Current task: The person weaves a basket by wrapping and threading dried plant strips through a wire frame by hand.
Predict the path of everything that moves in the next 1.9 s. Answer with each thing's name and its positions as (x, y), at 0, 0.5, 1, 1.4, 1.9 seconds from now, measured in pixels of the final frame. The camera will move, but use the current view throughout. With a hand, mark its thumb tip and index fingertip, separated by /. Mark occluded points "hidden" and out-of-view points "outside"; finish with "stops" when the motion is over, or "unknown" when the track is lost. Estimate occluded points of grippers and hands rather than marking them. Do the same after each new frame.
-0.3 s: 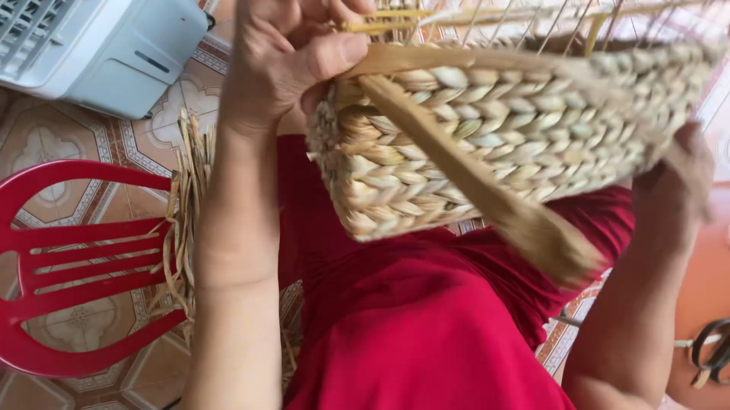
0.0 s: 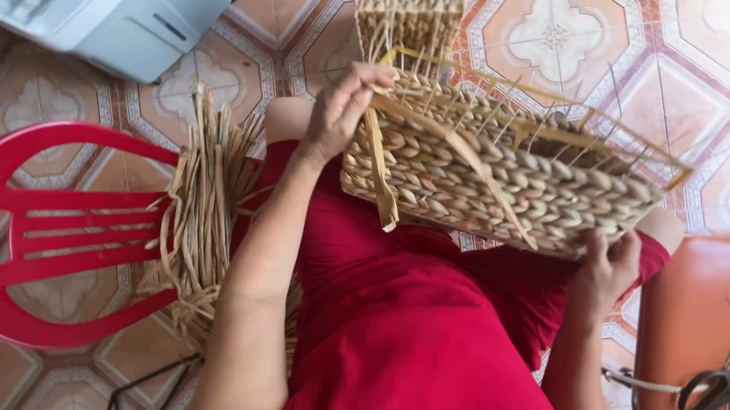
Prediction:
partly woven wire-frame basket: (508, 165) (487, 162) (478, 156) (482, 144) (483, 140)
long dried plant strip: (468, 156) (450, 155) (476, 92) (513, 64) (454, 133)
left hand: (371, 83)/(386, 87) (379, 103)/(369, 100) (373, 100)/(369, 92) (383, 95)/(382, 91) (378, 88)/(387, 85)
right hand: (596, 232)/(609, 217) (560, 232)/(571, 210) (399, 119)/(393, 110) (374, 115)/(373, 107) (450, 139)/(481, 144)

